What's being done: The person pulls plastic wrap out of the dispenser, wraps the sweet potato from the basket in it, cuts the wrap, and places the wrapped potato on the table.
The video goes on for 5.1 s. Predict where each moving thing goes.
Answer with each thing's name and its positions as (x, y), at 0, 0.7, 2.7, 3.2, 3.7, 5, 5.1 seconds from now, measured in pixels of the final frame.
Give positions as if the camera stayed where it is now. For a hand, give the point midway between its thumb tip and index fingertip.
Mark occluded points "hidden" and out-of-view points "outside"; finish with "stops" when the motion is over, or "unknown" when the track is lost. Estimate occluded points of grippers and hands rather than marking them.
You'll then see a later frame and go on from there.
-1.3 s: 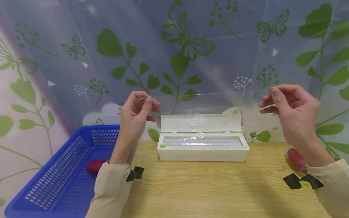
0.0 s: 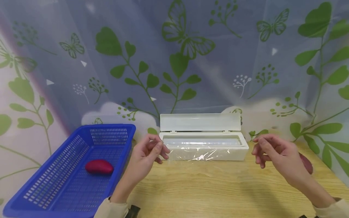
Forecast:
clear plastic wrap sheet: (207, 151) (202, 163) (209, 187) (208, 187) (208, 187) (203, 190) (203, 190)
left hand: (163, 143) (164, 154) (174, 211) (172, 213) (174, 209) (139, 143) (136, 142)
right hand: (252, 142) (233, 176) unknown

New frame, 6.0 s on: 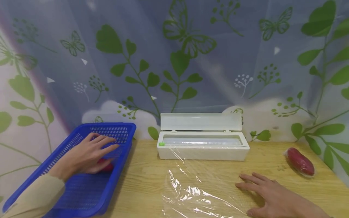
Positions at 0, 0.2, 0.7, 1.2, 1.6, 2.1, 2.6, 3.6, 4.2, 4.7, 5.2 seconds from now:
red sweet potato: (104, 165) (104, 165) (104, 165) (104, 166) (104, 164) (106, 146) (112, 135) (145, 136) (159, 137) (185, 151) (205, 173)
left hand: (121, 150) (119, 157) (110, 162) (107, 162) (107, 160) (110, 146) (118, 134) (147, 135) (161, 137) (185, 149) (203, 170)

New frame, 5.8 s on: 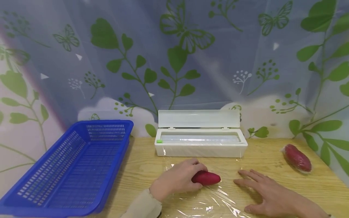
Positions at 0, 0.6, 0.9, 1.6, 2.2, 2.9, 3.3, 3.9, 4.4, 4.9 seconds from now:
red sweet potato: (205, 178) (205, 184) (205, 187) (202, 181) (202, 181) (202, 181) (202, 175) (201, 178) (202, 182) (202, 182)
clear plastic wrap sheet: (205, 193) (205, 193) (205, 193) (205, 188) (205, 178) (203, 172) (203, 172) (203, 174) (204, 178) (205, 177)
left hand: (202, 175) (204, 173) (201, 178) (165, 210) (166, 183) (166, 164) (166, 167) (166, 166) (165, 163) (193, 181)
right hand: (235, 189) (245, 192) (242, 205) (251, 210) (253, 190) (241, 167) (237, 170) (239, 172) (244, 170) (219, 185)

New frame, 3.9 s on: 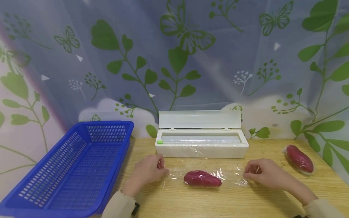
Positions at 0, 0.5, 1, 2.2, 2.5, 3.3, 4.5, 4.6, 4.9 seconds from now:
red sweet potato: (202, 179) (202, 183) (203, 184) (200, 171) (201, 169) (200, 167) (197, 168) stops
clear plastic wrap sheet: (204, 176) (205, 179) (206, 179) (200, 168) (200, 166) (201, 165) (194, 166) stops
left hand: (166, 167) (165, 164) (194, 182) (191, 168) (192, 163) (190, 160) (163, 138) stops
right hand: (240, 173) (245, 170) (219, 186) (208, 169) (208, 165) (210, 163) (183, 137) (180, 137) (169, 137)

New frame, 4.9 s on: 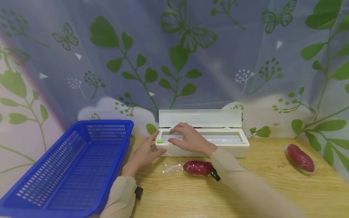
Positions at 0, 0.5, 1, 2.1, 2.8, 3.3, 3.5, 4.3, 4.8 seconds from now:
green slide cutter: (160, 141) (160, 141) (163, 141) (170, 141) (180, 141) (200, 142) (202, 142) (225, 142) (229, 142)
right hand: (170, 136) (163, 140) (166, 141) (171, 141) (179, 142) (200, 142) (201, 142) (222, 142) (224, 142)

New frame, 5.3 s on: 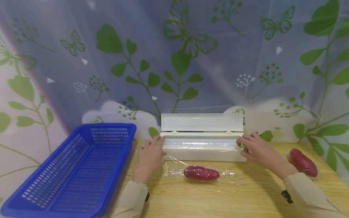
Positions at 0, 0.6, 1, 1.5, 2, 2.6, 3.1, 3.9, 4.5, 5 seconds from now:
red sweet potato: (201, 173) (201, 173) (201, 173) (201, 173) (201, 173) (201, 173) (201, 173) (204, 187) (201, 178) (199, 178)
clear plastic wrap sheet: (201, 171) (201, 171) (201, 171) (199, 174) (197, 174) (199, 176) (198, 175) (204, 183) (202, 178) (202, 179)
left hand: (166, 142) (166, 142) (167, 142) (167, 143) (168, 150) (174, 151) (171, 152) (194, 177) (193, 173) (191, 176)
right hand: (237, 147) (241, 146) (260, 153) (219, 172) (208, 170) (208, 158) (209, 160) (209, 171) (207, 185) (207, 194)

